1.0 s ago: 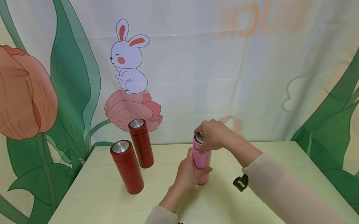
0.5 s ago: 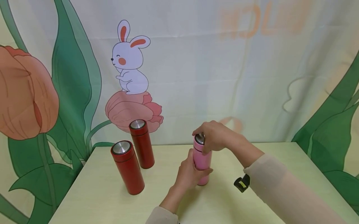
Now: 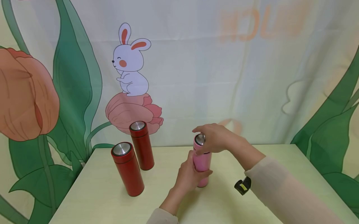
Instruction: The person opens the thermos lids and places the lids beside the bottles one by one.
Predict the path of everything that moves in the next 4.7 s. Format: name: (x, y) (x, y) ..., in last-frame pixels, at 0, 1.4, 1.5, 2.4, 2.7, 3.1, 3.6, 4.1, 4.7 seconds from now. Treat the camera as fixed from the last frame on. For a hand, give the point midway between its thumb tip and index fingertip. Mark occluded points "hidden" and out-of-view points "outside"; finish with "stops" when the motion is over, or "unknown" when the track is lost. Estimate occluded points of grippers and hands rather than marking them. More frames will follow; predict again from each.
right hand: (188, 139) (193, 145) (193, 144) (193, 142) (191, 140) (190, 140) (194, 144) (193, 145) (193, 140)

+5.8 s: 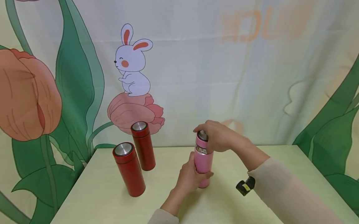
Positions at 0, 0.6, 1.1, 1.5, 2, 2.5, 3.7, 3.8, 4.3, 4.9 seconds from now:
pink thermos lid: (202, 139) (209, 133) (214, 134) (217, 138) (220, 145) (222, 154) (223, 162) (224, 162) (223, 165) (223, 168)
right hand: (195, 137) (199, 133) (203, 135) (206, 138) (209, 144) (210, 150) (210, 157) (210, 158) (211, 160) (212, 162)

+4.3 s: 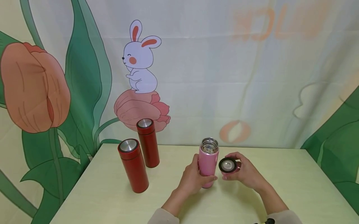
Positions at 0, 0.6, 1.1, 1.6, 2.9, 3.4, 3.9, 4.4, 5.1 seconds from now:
pink thermos body: (208, 166) (207, 165) (208, 163) (207, 151) (210, 138) stops
pink thermos lid: (228, 167) (228, 170) (229, 171) (230, 165) (226, 152) stops
left hand: (203, 161) (201, 163) (201, 160) (203, 150) (204, 138) (205, 138) (203, 138) (196, 144) (186, 166)
right hand: (215, 161) (216, 163) (217, 163) (218, 158) (217, 145) (216, 145) (218, 147) (218, 151) (204, 164)

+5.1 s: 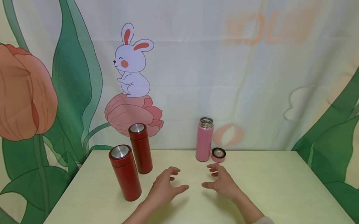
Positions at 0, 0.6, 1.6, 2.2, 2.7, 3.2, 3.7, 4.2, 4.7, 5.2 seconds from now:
red thermos body: (127, 178) (127, 178) (127, 178) (127, 178) (129, 177) (136, 176) (153, 178) (169, 178) (184, 179) (193, 180)
red thermos lid with steel top: (121, 155) (121, 155) (121, 155) (121, 155) (122, 155) (131, 153) (150, 154) (169, 155) (185, 155) (196, 156)
left hand: (180, 171) (157, 187) (128, 175) (133, 171) (134, 170) (141, 168) (156, 170) (170, 171) (182, 172) (190, 173)
right hand: (198, 168) (176, 178) (147, 179) (142, 181) (142, 180) (148, 177) (158, 176) (171, 175) (183, 176) (191, 176)

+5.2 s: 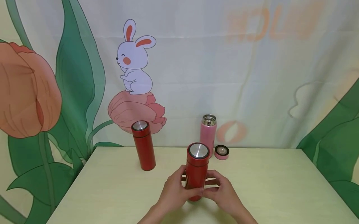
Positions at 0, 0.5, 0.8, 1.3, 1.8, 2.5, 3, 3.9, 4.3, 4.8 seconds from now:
red thermos body: (196, 177) (199, 179) (200, 181) (199, 184) (199, 185) stops
red thermos lid with steel top: (199, 154) (201, 155) (201, 157) (201, 160) stops
left hand: (193, 170) (196, 172) (196, 174) (196, 176) (196, 178) (198, 173) stops
right hand: (193, 174) (196, 176) (196, 177) (196, 180) (196, 181) (202, 169) (196, 158) (190, 160) stops

